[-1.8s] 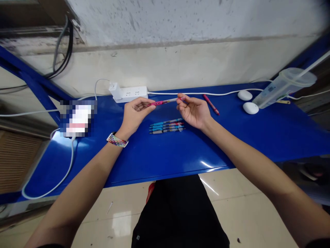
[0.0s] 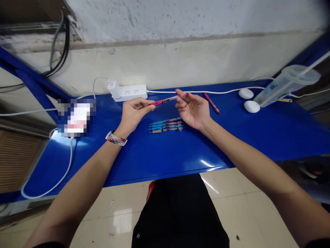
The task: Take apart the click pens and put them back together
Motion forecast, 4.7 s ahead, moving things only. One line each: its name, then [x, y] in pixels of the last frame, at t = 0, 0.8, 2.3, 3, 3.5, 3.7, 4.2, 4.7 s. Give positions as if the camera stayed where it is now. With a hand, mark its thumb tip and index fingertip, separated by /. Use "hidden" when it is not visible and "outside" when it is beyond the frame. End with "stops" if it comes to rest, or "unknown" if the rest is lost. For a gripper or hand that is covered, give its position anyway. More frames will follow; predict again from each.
pink click pen: [168, 100] [168, 102] [167, 117] [167, 119] [164, 119] stops
left hand: [157, 107]/[154, 104] [157, 109]/[152, 107] [159, 117]/[160, 119] [159, 119]/[161, 120] [161, 118]/[160, 120] [160, 116]/[159, 120] [159, 115]/[159, 120] [159, 111]/[160, 117]
right hand: [186, 91]/[176, 92] [183, 94]/[176, 93] [179, 115]/[176, 118] [182, 117]/[177, 118] [170, 129]/[168, 131] [167, 135]/[168, 137] [166, 138]/[167, 136] [167, 128]/[163, 129]

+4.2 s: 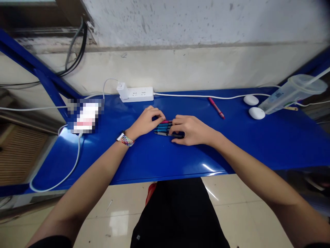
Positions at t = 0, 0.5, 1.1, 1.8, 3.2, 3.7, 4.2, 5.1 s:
black and grey click pen: [170, 134] [170, 129] [172, 109] [173, 106] [172, 105] [172, 104] [177, 98] [179, 97]
left hand: [165, 117]/[164, 122] [165, 113]/[165, 119] [164, 110]/[164, 111] [163, 107]/[167, 106] [160, 103]/[161, 108] [160, 102]/[156, 109] [156, 98]/[153, 103] [151, 98]/[152, 101]
right hand: [171, 140]/[172, 138] [173, 130]/[169, 131] [183, 107]/[182, 107] [183, 106]/[182, 106] [183, 104]/[184, 104] [184, 103]/[185, 102] [191, 98]/[191, 97] [193, 97]/[195, 95]

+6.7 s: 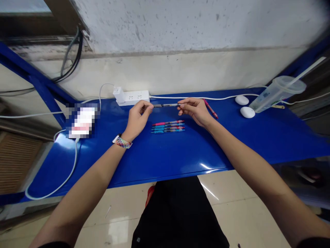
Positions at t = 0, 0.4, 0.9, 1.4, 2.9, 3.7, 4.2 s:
left hand: [154, 106]/[152, 110] [158, 109]/[155, 101] [158, 110]/[158, 109] [158, 111]/[158, 108] [158, 108]/[155, 105] stops
right hand: [180, 106]/[179, 104] [179, 106]/[179, 104] [178, 107]/[179, 105] [179, 106]/[179, 104] [183, 99]/[176, 98] [186, 99]/[179, 97] [186, 100]/[179, 97]

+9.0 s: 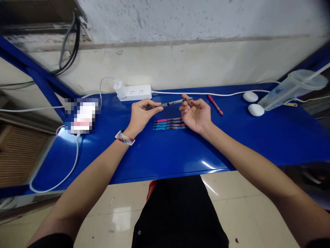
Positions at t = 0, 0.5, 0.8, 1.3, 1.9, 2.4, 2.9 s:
black and grey click pen: [173, 103] [171, 103] [171, 103] [169, 109] [171, 116] stops
left hand: [164, 108]/[160, 106] [162, 109]/[158, 106] [162, 108]/[158, 105] [160, 114]/[162, 111] [161, 117]/[163, 117] [159, 108]/[161, 109] [156, 107]/[162, 111]
right hand: [191, 99]/[184, 96] [188, 98]/[183, 96] [191, 102]/[182, 98] [181, 110]/[179, 109] [184, 114]/[180, 117] [186, 108]/[182, 106] [182, 115]/[175, 109]

